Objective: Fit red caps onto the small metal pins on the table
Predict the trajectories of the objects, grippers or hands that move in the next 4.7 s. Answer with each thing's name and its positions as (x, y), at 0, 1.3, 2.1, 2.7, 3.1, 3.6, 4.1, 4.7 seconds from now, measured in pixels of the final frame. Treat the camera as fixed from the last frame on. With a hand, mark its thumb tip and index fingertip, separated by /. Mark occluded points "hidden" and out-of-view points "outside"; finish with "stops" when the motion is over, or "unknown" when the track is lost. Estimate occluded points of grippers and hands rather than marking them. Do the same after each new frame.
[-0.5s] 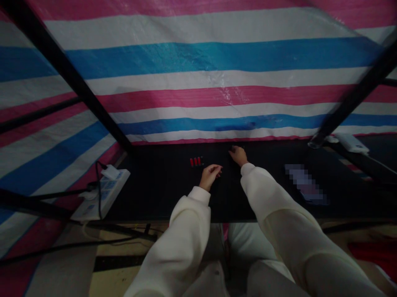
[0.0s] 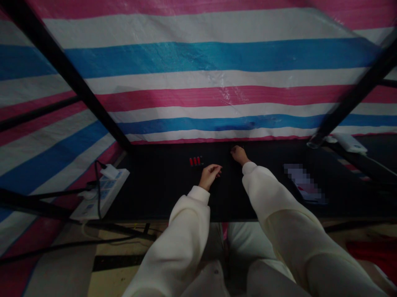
black-capped small clip: (202, 160) (202, 160) (215, 160) (219, 165) (219, 166) (218, 166) (221, 165) (223, 162)
left hand: (221, 167)/(222, 168) (212, 166)/(206, 155) (213, 162)/(212, 159) (218, 166)/(216, 163) (219, 167)/(217, 164) (218, 166)/(216, 164) (214, 163)/(214, 164) (213, 163)/(212, 164)
right hand: (232, 152)/(232, 150) (231, 166)/(232, 160) (230, 165)/(229, 162) (228, 162)/(227, 169) (228, 164)/(226, 168) (227, 166)/(225, 166) (228, 165)/(226, 163) (229, 164)/(227, 162)

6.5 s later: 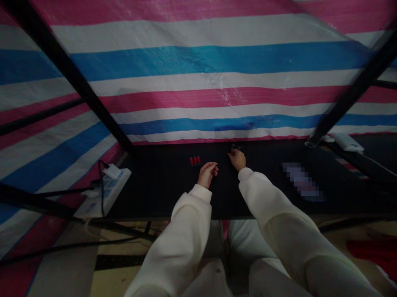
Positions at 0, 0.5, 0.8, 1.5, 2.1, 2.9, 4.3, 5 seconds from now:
red-capped small clip: (199, 160) (199, 160) (199, 160) (199, 160) (199, 160) (199, 160) (199, 160) (211, 160)
left hand: (216, 164)/(216, 165) (216, 164)/(217, 165) (217, 164)/(217, 165) (217, 164)/(217, 165) (216, 165)/(217, 165) (217, 164)/(218, 165) (215, 165)/(210, 157) (209, 159)/(210, 158)
right hand: (230, 154)/(231, 153) (234, 155)/(234, 153) (232, 154)/(233, 155) (233, 161)/(237, 159) (234, 156)/(236, 154) (231, 156)/(233, 155) (230, 162)/(228, 159) (228, 163)/(225, 163)

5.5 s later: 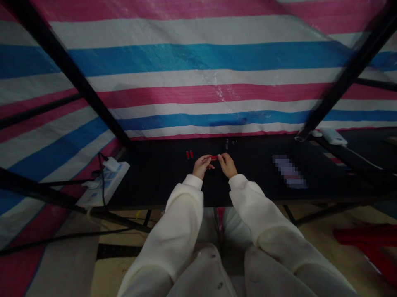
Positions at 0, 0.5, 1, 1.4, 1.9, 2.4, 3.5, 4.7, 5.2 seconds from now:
red-capped small clip: (213, 158) (211, 158) (213, 160) (213, 160) (224, 149) stops
red-capped small clip: (191, 154) (191, 154) (191, 154) (191, 154) (191, 154) (191, 154) (191, 154) (213, 157) (212, 161)
right hand: (220, 156)/(219, 160) (219, 157)/(219, 158) (216, 160)/(216, 159) (213, 163)/(212, 162) (224, 152)/(225, 151) (224, 152)/(225, 151) (225, 154)/(225, 152) (218, 158)/(217, 159) (218, 159)/(216, 159)

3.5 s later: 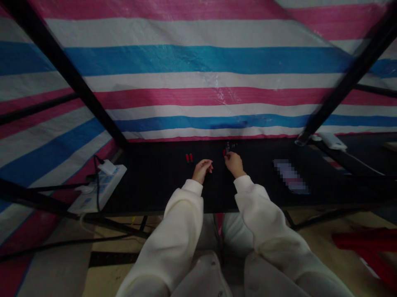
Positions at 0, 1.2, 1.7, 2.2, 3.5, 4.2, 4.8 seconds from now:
red-capped small clip: (191, 158) (214, 160) (212, 164) (210, 165) (216, 164) (225, 155) (225, 156)
right hand: (225, 157)/(226, 156) (219, 162)/(218, 162) (219, 163)/(217, 163) (218, 164)/(216, 162) (217, 165)/(216, 164) (224, 157)/(225, 156) (225, 159)/(226, 157)

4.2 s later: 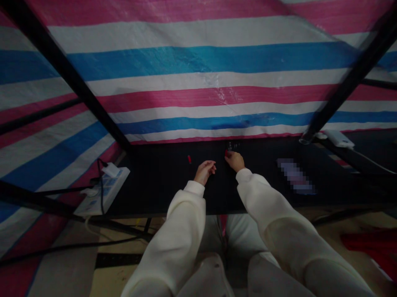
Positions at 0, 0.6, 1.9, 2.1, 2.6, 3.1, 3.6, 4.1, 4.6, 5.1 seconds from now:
red-capped small clip: (189, 159) (189, 159) (189, 159) (189, 159) (200, 159) (215, 163) (214, 163) (216, 165) (224, 159) (223, 158)
left hand: (214, 163)/(215, 163) (214, 163)/(214, 163) (198, 160)/(193, 158) (195, 161)/(181, 158) (200, 158)/(198, 157) (214, 164)/(213, 162) (210, 162)/(210, 161) (218, 164)/(216, 162) (228, 160)/(227, 160) (228, 161)/(229, 155)
right hand: (226, 157)/(227, 157) (228, 159)/(228, 157) (220, 162)/(219, 162) (218, 165)/(217, 165) (219, 165)/(218, 165) (222, 163)/(220, 165) (219, 165)/(217, 162) (231, 161)/(232, 160) stops

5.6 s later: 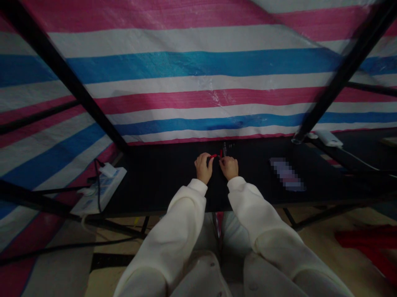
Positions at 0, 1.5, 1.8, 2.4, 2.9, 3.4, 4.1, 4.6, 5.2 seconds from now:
red-capped small clip: (220, 155) (220, 155) (220, 155) (220, 155) (220, 155) (220, 155) (220, 154) (210, 158) (210, 157)
red-capped small clip: (214, 156) (210, 160) (189, 154) (180, 159) stops
left hand: (212, 159)/(212, 157) (213, 162)/(212, 161) (193, 156)/(191, 157) (182, 162)/(180, 163) (183, 162)/(178, 161) (213, 162)/(216, 154) (218, 158)/(219, 158) (208, 161)/(209, 159) (208, 161)/(207, 156)

